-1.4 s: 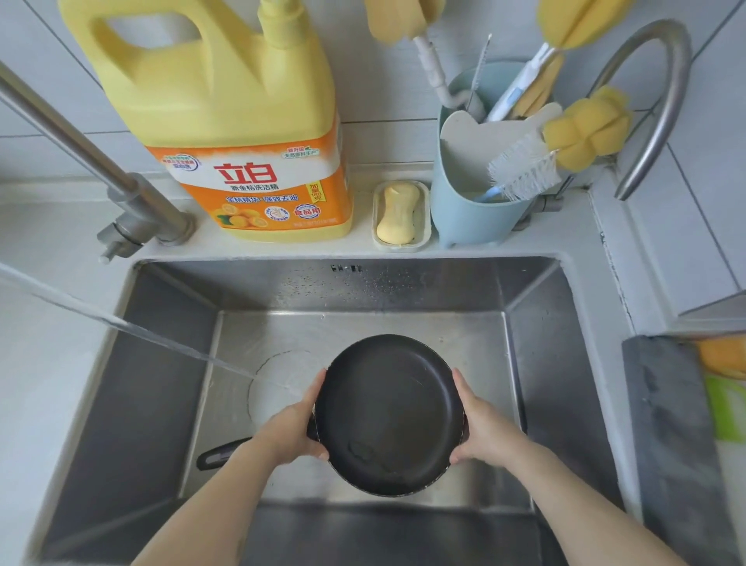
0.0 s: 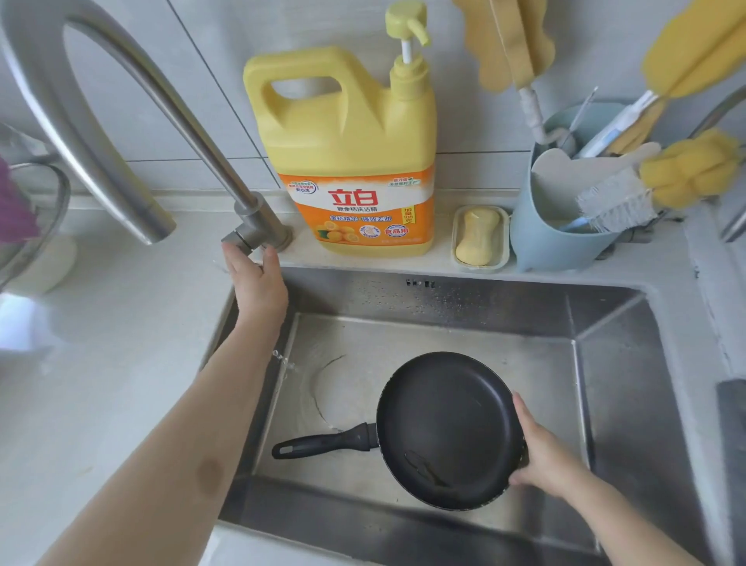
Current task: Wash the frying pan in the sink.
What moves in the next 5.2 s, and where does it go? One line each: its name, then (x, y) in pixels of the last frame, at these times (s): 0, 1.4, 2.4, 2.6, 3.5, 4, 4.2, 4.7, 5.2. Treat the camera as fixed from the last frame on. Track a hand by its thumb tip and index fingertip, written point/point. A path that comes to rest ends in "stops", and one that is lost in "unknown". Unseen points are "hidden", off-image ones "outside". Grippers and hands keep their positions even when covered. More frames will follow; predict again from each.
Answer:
black frying pan: (449, 431) (442, 398) hidden hidden hidden hidden hidden (712, 226) hidden
left hand: (266, 249)/(255, 245) (377, 443)/(363, 348) unknown
right hand: (507, 486)/(513, 390) (501, 463)/(527, 356) unknown

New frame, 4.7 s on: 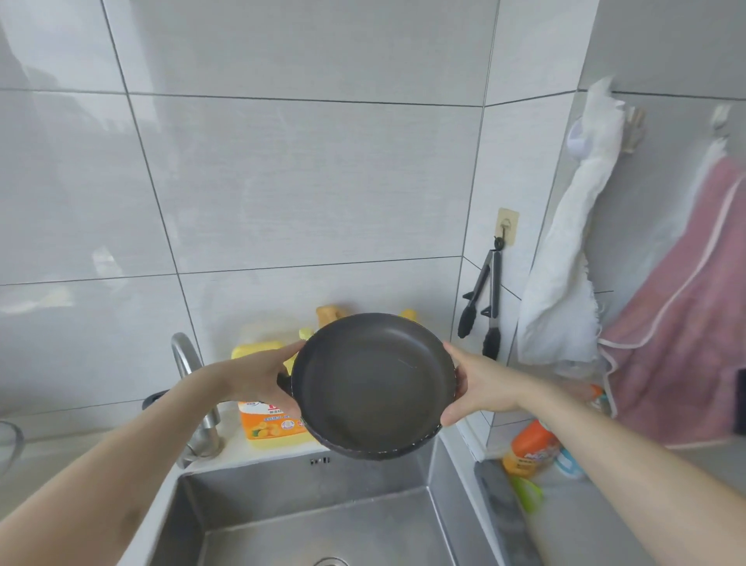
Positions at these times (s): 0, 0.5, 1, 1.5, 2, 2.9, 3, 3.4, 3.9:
black frying pan: (373, 385) (482, 427) outside hidden hidden hidden hidden hidden hidden
left hand: (306, 414)/(324, 341) (403, 437)/(428, 359) outside unknown
right hand: (442, 427)/(420, 348) (568, 499)/(542, 396) outside unknown

